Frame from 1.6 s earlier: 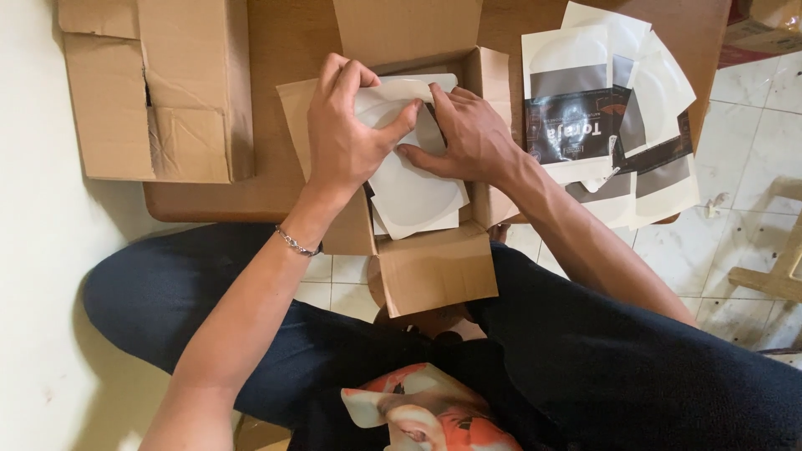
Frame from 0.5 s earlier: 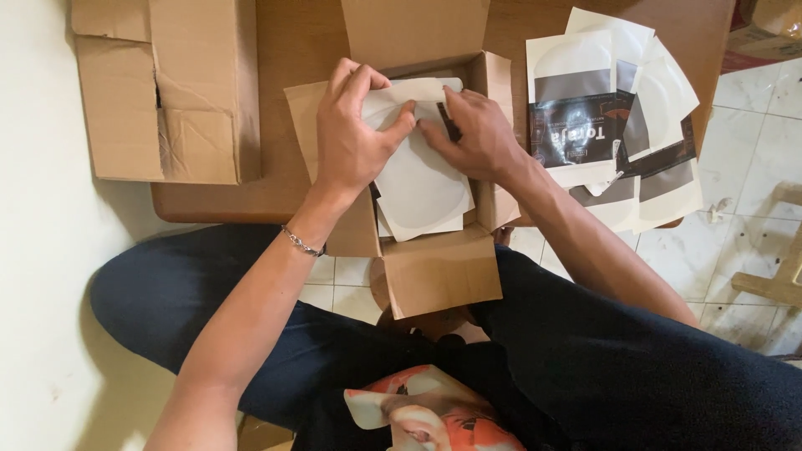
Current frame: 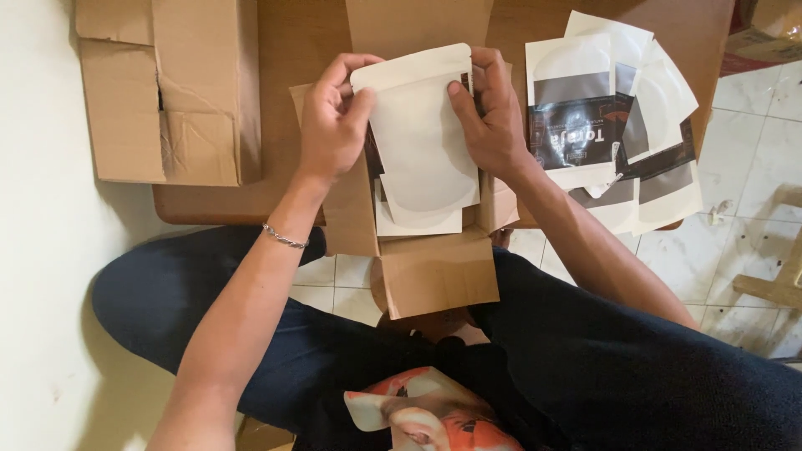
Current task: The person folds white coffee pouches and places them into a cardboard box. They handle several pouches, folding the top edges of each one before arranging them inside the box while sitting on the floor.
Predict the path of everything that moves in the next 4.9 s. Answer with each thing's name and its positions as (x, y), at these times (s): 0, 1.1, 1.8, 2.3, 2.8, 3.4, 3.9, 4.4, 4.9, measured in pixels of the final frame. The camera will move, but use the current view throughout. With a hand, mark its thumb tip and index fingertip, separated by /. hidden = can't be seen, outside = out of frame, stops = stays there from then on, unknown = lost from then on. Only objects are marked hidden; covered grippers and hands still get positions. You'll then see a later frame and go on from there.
left hand: (369, 97)/(384, 70) (378, 99)/(389, 72) (364, 108)/(396, 72) (366, 112)/(396, 77) (379, 113)/(399, 81) (371, 112)/(401, 86) (373, 115)/(399, 88) (380, 115)/(398, 87) (389, 114)/(397, 91)
right hand: (455, 89)/(459, 58) (450, 85)/(456, 70) (464, 77)/(452, 69) (462, 79)/(450, 72) (450, 82)/(451, 69) (462, 83)/(452, 71) (459, 83)/(450, 70) stops

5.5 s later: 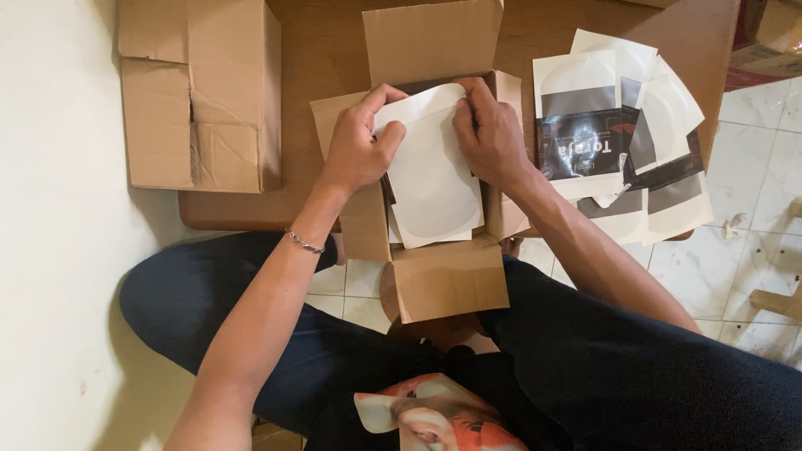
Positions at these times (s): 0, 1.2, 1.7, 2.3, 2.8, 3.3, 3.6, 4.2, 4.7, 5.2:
left hand: (394, 128)/(408, 110) (401, 131)/(408, 113) (400, 131)/(408, 115) (407, 125)/(406, 118) (406, 127)/(405, 118) (416, 125)/(405, 118) (408, 132)/(406, 117) (403, 132)/(409, 117) (409, 130)/(405, 116) (412, 128)/(403, 119)
right hand: (464, 107)/(455, 88) (461, 111)/(459, 88) (465, 106)/(459, 90) (460, 107)/(458, 93) (458, 111)/(457, 93) (459, 114)/(457, 91) (433, 129)/(457, 88) (453, 110)/(459, 92) stops

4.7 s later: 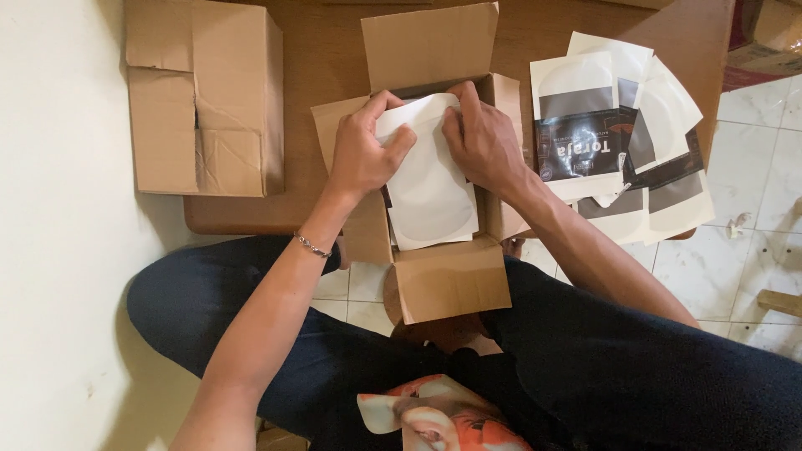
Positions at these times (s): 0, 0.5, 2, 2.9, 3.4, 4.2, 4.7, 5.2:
white coffee pouch with dark label: (426, 170) (425, 170) (424, 171) (424, 168) (422, 153) (426, 158) stops
left hand: (407, 133)/(403, 120) (409, 131)/(401, 123) (418, 129)/(404, 124) (396, 131)/(405, 112) (380, 119)/(401, 83) (391, 121)/(400, 100) (382, 114)/(397, 109) (386, 118)/(401, 113)
right hand: (449, 115)/(456, 98) (448, 114)/(454, 97) (431, 123)/(452, 94) (448, 110)/(453, 96) (465, 107)/(456, 68) (473, 105)/(459, 88) (464, 96)/(461, 86) (462, 107)/(456, 87)

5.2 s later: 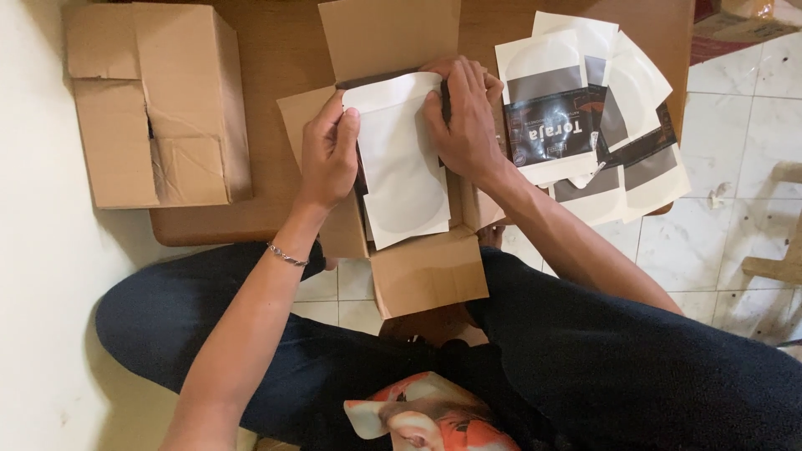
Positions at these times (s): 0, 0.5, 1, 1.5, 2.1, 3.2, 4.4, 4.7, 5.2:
left hand: (355, 112)/(371, 106) (357, 114)/(361, 129) (360, 114)/(363, 129) (367, 111)/(369, 119) (366, 113)/(368, 123) (360, 120)/(371, 104) (371, 120)/(370, 97) stops
right hand: (433, 96)/(425, 75) (433, 101)/(426, 79) (435, 94)/(432, 85) (442, 100)/(427, 74) (429, 101)/(425, 79) (414, 101)/(424, 82) (413, 92)/(423, 73) (417, 95)/(423, 78) (426, 93)/(419, 79)

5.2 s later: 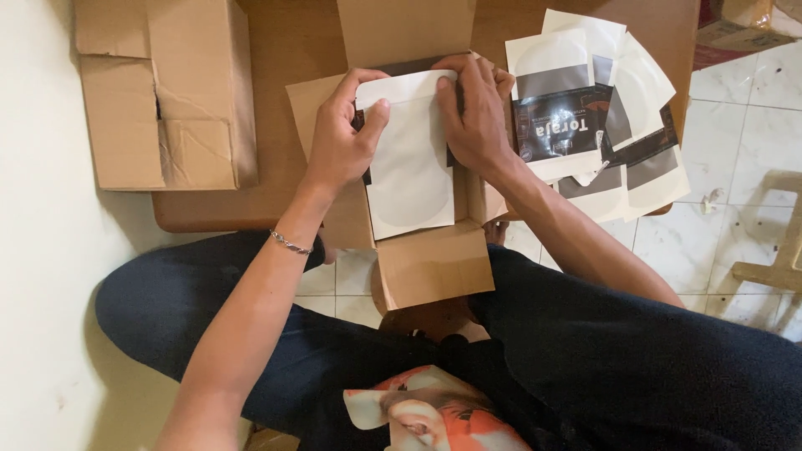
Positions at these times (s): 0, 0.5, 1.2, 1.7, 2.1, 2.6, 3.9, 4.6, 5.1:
white coffee pouch with dark label: (409, 153) (410, 148) (412, 146) (412, 150) (411, 148) (405, 150) (405, 150) (393, 157) (399, 151)
left hand: (386, 106)/(389, 86) (369, 112)/(388, 82) (368, 97)/(391, 82) (360, 88)/(393, 86) (361, 85)/(393, 85) (364, 91)/(389, 83) (391, 113)/(390, 91) (367, 118)/(375, 86) (378, 111)/(384, 86)
right hand: (442, 84)/(436, 70) (433, 91)/(439, 49) (457, 73)/(483, 16) outside outside (469, 91)/(479, 44) (448, 90)/(444, 104) (427, 104)/(441, 108) (429, 98)/(443, 108)

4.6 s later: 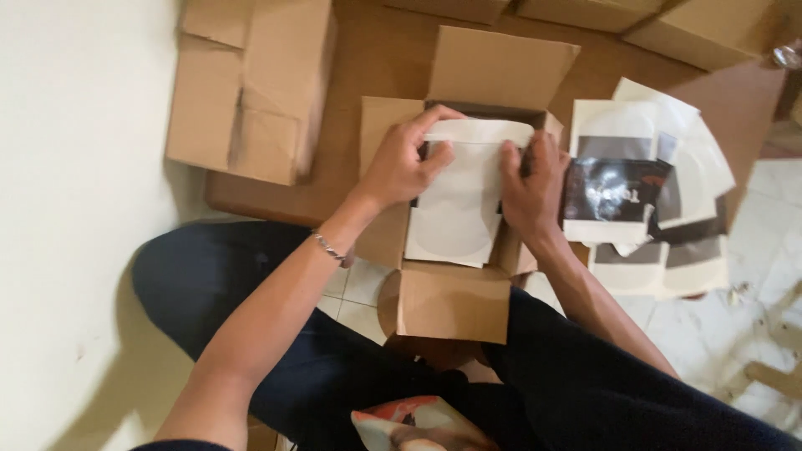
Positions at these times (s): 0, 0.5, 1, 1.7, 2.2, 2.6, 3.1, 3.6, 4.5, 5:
white coffee pouch with dark label: (461, 190) (469, 187) (463, 189) (475, 190) (477, 198) (485, 200) (501, 192) (490, 183) (489, 205) (493, 214)
left hand: (449, 151)/(463, 123) (461, 146)/(472, 124) (453, 146)/(464, 120) (470, 145)/(475, 128) (496, 156)/(485, 135) (497, 156)/(494, 137) (493, 143)/(502, 132) (490, 128)/(490, 116) (381, 266)/(394, 224) (371, 245)/(411, 234)
right hand: (505, 148)/(517, 154) (509, 142)/(520, 155) (493, 147)/(513, 151) (513, 133)/(522, 131) (516, 143)/(524, 140) (543, 172)/(553, 164) (552, 150)/(551, 138) (532, 140)/(532, 123) (505, 153)/(510, 136) (518, 160)/(513, 137)

